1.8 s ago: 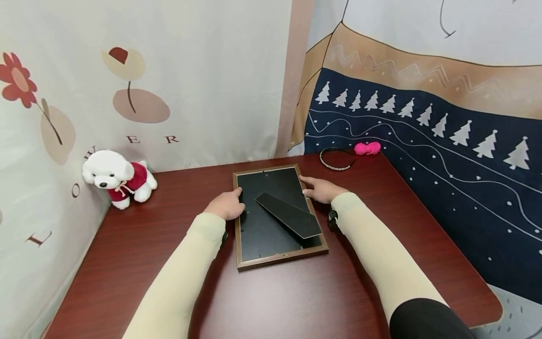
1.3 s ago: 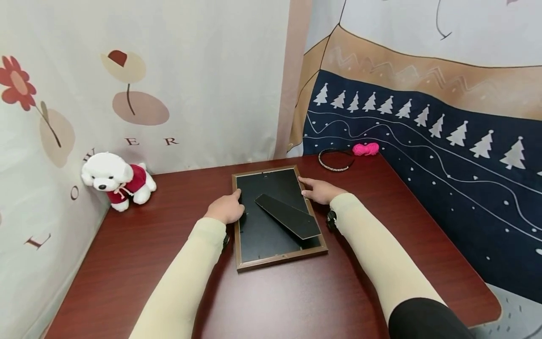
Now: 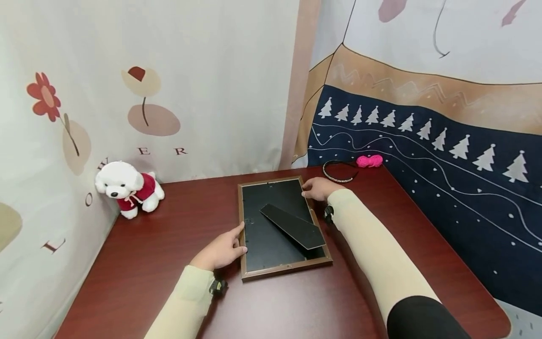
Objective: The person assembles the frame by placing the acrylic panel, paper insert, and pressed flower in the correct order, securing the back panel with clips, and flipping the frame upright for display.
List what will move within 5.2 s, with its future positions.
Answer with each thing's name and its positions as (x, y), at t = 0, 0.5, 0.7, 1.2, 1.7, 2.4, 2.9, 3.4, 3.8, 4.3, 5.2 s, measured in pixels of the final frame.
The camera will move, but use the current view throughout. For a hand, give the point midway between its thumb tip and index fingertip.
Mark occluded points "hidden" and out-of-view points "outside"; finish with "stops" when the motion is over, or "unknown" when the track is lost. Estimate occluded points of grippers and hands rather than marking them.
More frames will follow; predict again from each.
left hand: (239, 235) (239, 235) (239, 235) (238, 235) (239, 235) (239, 235) (238, 235) (239, 235) (239, 235) (238, 235) (228, 234)
right hand: (294, 191) (268, 184) (264, 185) (262, 187) (261, 188) (260, 188) (260, 188) (282, 185) (295, 206) (296, 229) (288, 239)

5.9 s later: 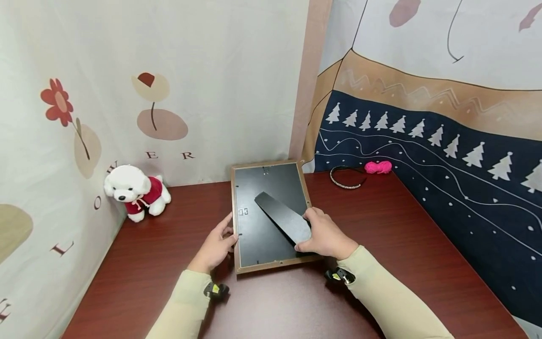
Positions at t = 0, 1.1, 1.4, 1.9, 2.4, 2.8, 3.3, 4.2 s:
wooden picture frame with black stand: (273, 215) (259, 191) (256, 188) (251, 183) (252, 182) (255, 181) (257, 181) (260, 183)
left hand: (226, 224) (219, 214) (220, 215) (221, 218) (224, 221) (228, 223) (231, 224) (244, 224)
right hand: (293, 235) (291, 214) (295, 214) (297, 212) (300, 208) (302, 207) (303, 207) (307, 206)

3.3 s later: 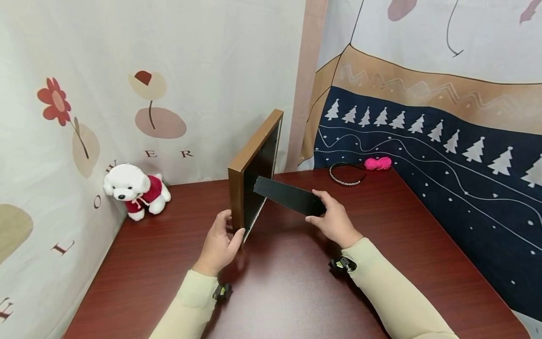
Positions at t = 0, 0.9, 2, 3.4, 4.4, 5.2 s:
wooden picture frame with black stand: (256, 179) (259, 181) (264, 189) (267, 200) stops
left hand: (230, 222) (243, 222) (256, 228) (270, 237) (214, 210) (217, 209)
right hand: (302, 204) (307, 203) (310, 192) (299, 199) (298, 179) (295, 174)

